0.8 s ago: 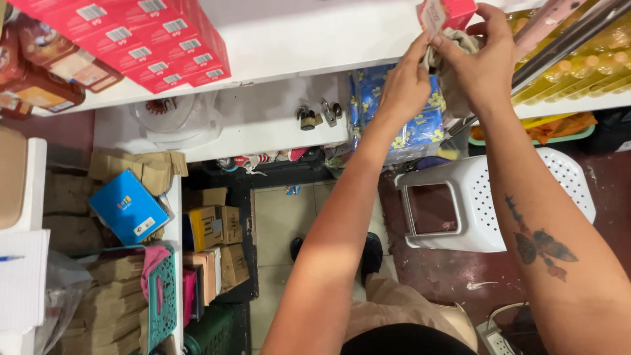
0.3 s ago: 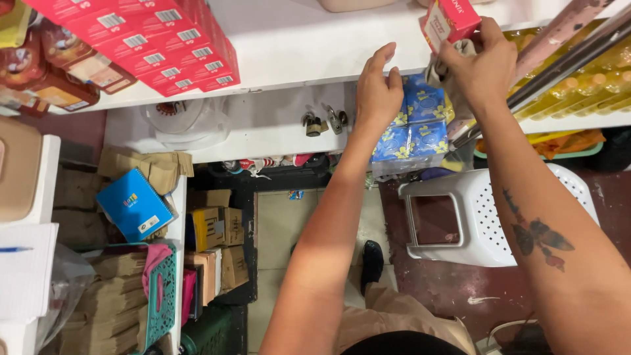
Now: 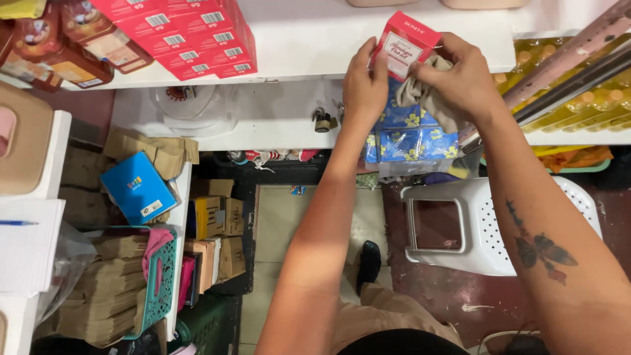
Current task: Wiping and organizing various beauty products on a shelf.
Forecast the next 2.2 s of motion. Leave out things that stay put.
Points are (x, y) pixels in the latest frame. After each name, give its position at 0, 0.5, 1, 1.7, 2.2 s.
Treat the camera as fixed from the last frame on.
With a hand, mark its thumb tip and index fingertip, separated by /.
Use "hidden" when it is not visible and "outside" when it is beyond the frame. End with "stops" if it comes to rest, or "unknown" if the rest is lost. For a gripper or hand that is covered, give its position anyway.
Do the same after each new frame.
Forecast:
small red soap box with white label: (405, 45) (346, 72) (316, 105) (315, 111) (314, 116)
beige wiping cloth: (430, 91) (393, 102) (313, 71) (297, 97) (315, 112)
left hand: (382, 52)/(372, 37) (314, 62)/(340, 58) (298, 80)/(322, 82) (307, 109)/(325, 100) (292, 100)/(317, 102)
right hand: (415, 69)/(419, 48) (363, 76)/(364, 68) (296, 99)/(297, 62) (281, 123)/(284, 93) (315, 103)/(320, 77)

